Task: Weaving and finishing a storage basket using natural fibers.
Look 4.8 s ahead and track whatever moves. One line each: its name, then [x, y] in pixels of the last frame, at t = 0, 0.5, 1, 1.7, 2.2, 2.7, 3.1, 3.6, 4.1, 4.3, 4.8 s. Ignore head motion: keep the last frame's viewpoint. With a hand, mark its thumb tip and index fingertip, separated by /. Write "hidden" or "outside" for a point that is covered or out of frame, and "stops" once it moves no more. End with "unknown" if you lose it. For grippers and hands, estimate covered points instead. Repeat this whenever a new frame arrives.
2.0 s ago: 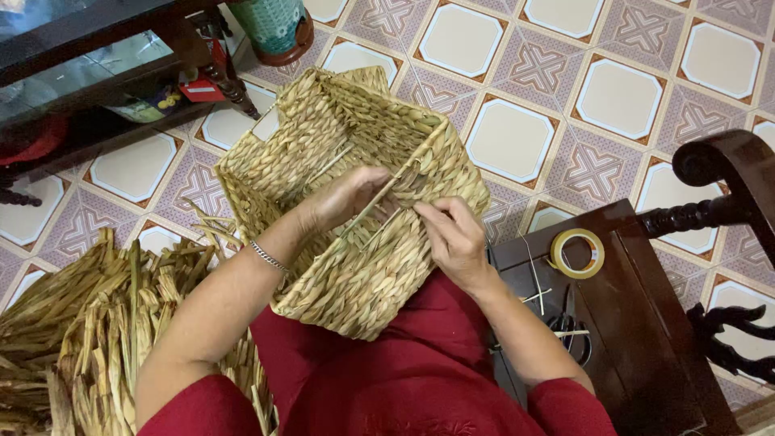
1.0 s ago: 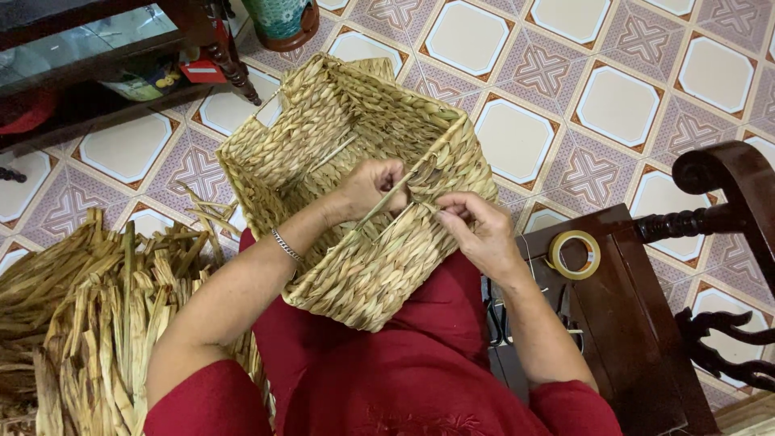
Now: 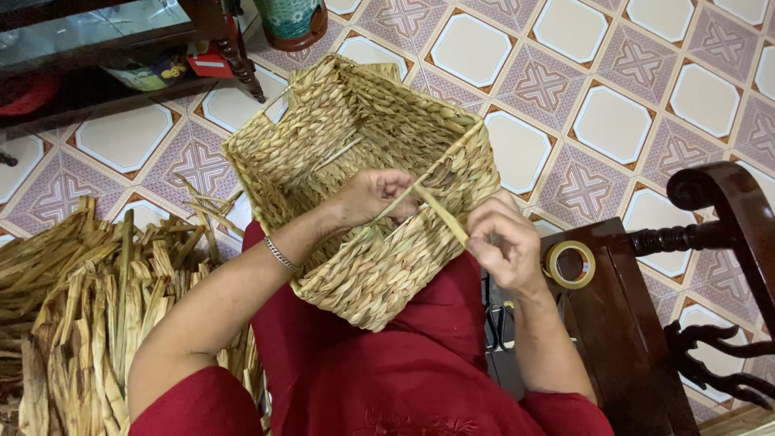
flat dried fiber strand: [446, 216] [443, 201] [425, 203] [429, 200] [431, 206] [435, 194] [439, 196] [438, 189] [424, 210] [423, 213] [421, 249]
left hand: [414, 207]/[422, 194] [411, 211]/[416, 182] [409, 209]/[409, 192] [402, 177]/[420, 172] [405, 196]/[413, 190] [409, 204]/[413, 195] [403, 194]/[414, 190] [411, 199]/[419, 192] [410, 212]/[412, 201] [412, 215]/[412, 202] [416, 228]/[410, 214]
right hand: [473, 245]/[478, 245] [464, 204]/[473, 217] [444, 206]/[454, 214] [434, 229]/[425, 214] [437, 223]/[422, 213] [422, 221]/[430, 208] [433, 221]/[436, 220] [427, 213]/[429, 216] [439, 227]/[433, 234] [425, 231]/[428, 242] [423, 280]/[434, 287]

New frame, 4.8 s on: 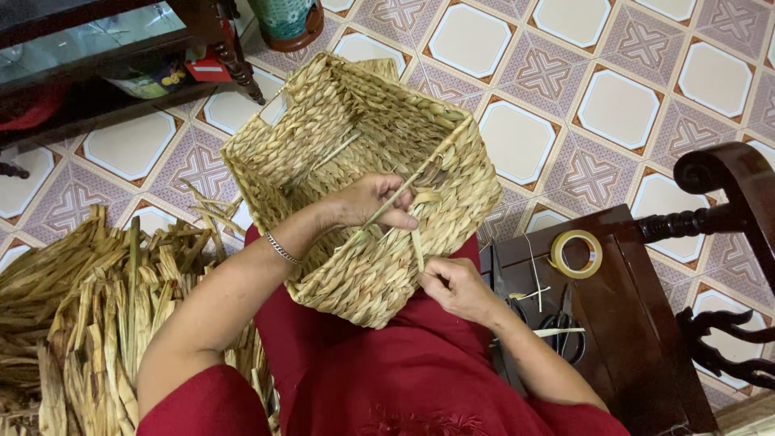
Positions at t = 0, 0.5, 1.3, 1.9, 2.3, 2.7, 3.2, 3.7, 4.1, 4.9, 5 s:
flat dried fiber strand: [418, 246] [419, 256] [422, 262] [421, 275] [411, 257] [401, 195] [395, 204] [391, 193] [394, 192] [390, 201] [389, 199]
left hand: [412, 225]/[405, 211] [415, 208]/[409, 205] [411, 230]/[404, 214] [408, 236]/[406, 218] [403, 247]/[404, 217] [394, 194]/[401, 214] [370, 178]/[329, 119] [369, 180]/[367, 174] [391, 183]/[400, 182] [403, 212]/[402, 201] [402, 212]/[402, 200]
right hand: [421, 277]/[432, 283] [444, 263]/[428, 266] [415, 261]/[417, 273] [419, 287]/[424, 299] [405, 275]/[406, 268] [428, 224]/[419, 214] [419, 232]/[411, 218] [422, 233]/[412, 222] [423, 232]/[413, 219] [423, 237]/[421, 220] [419, 237]/[420, 220]

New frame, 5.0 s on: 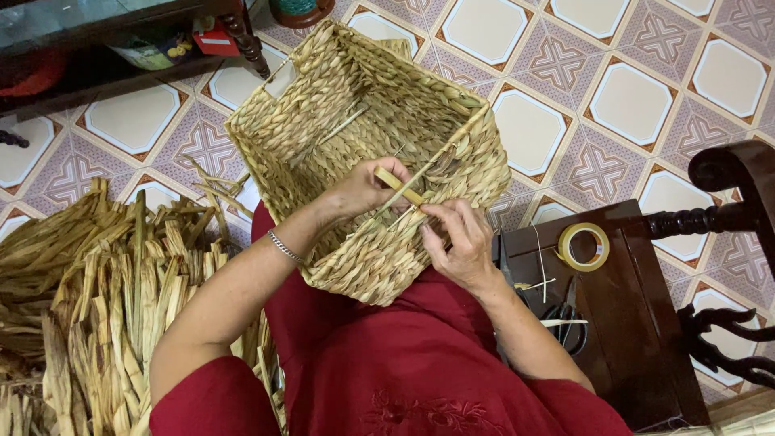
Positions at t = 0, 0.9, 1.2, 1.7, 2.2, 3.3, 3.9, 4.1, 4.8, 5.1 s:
flat dried fiber strand: [397, 187] [402, 192] [430, 239] [414, 235] [403, 214] [395, 199] stops
left hand: [409, 200]/[410, 187] [409, 202]/[417, 189] [377, 192]/[389, 181] [414, 276]/[420, 258] [386, 256]/[396, 224] [371, 180]/[382, 174] [381, 209]/[390, 198] [364, 192]/[379, 195] [394, 200]/[400, 191] [399, 204]/[403, 192]
right hand: [427, 226]/[428, 208] [427, 214]/[428, 216] [454, 279]/[459, 282] [436, 240]/[431, 237] [429, 205]/[415, 192] [429, 226]/[405, 196] [434, 225]/[416, 208] [434, 225]/[415, 211] [424, 229]/[414, 217] [410, 219]/[417, 208]

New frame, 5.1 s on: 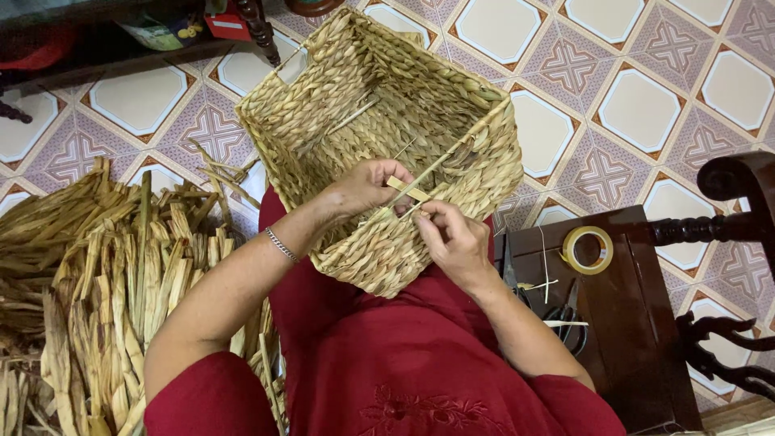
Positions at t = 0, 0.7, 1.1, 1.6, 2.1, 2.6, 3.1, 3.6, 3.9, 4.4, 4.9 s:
flat dried fiber strand: [408, 190] [444, 227] [438, 236] [418, 210] [418, 207] [422, 215] [425, 224] [416, 227] [410, 204] stops
left hand: [408, 199]/[413, 187] [392, 183]/[398, 189] [398, 226]/[402, 209] [401, 213]/[398, 216] [410, 203]/[400, 205] [403, 177]/[409, 194] [412, 237]/[411, 208] [410, 228]/[407, 198] [393, 207]/[403, 202] [387, 205]/[408, 184] [389, 182]/[386, 145]
right hand: [419, 216]/[427, 204] [479, 252]/[484, 256] [463, 280]/[468, 249] [423, 235]/[410, 219] [420, 233]/[405, 216] [417, 228]/[405, 212] [424, 236]/[426, 243] [416, 245]/[417, 242] [423, 218]/[418, 205] [402, 234]/[411, 204] [420, 232]/[425, 214]

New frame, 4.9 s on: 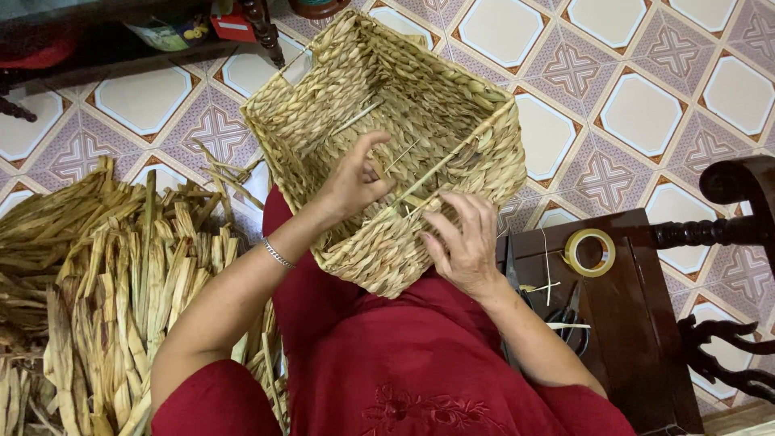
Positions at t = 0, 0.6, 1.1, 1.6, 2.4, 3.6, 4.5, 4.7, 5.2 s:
left hand: [392, 182]/[389, 145] [389, 184]/[379, 185] [398, 180]/[402, 177] [405, 197]/[410, 186] [402, 202]/[419, 194] [398, 181]/[387, 193] [376, 190]/[390, 138] [383, 192]/[393, 189] [383, 195]/[390, 190]
right hand: [422, 231]/[428, 214] [413, 236]/[422, 217] [418, 235]/[421, 213] [417, 234]/[423, 213] [420, 215]/[428, 215] [414, 227]/[411, 207] [462, 201]/[460, 191] [434, 203]/[432, 196] [435, 198]/[424, 190]

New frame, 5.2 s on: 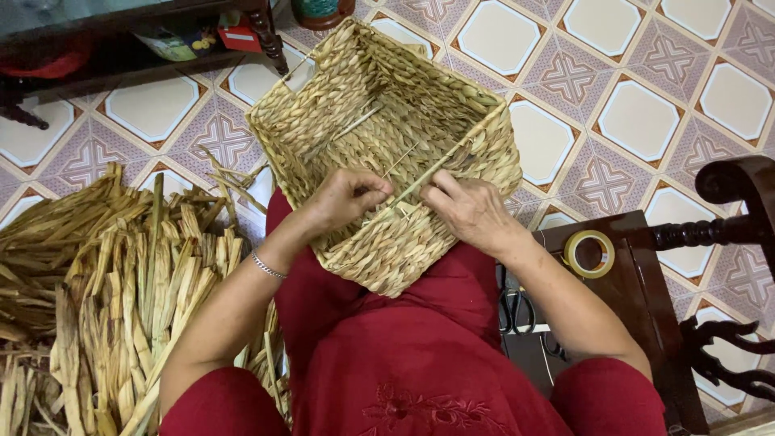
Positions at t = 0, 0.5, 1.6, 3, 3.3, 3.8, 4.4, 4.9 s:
flat dried fiber strand: [402, 206] [397, 206] [402, 207] [408, 227] [410, 220] [402, 204] stops
left hand: [384, 197]/[392, 192] [384, 201]/[383, 199] [395, 203]/[404, 198] [405, 262]/[412, 245] [410, 238]/[410, 232] [388, 174]/[395, 167] [386, 190]/[393, 166] [391, 204]/[389, 205]
right hand: [436, 199]/[424, 192] [421, 229]/[407, 220] [419, 231]/[414, 225] [416, 222]/[416, 209] [418, 219]/[419, 211] [412, 225]/[406, 206] [413, 236]/[411, 226] [414, 239]/[406, 226]

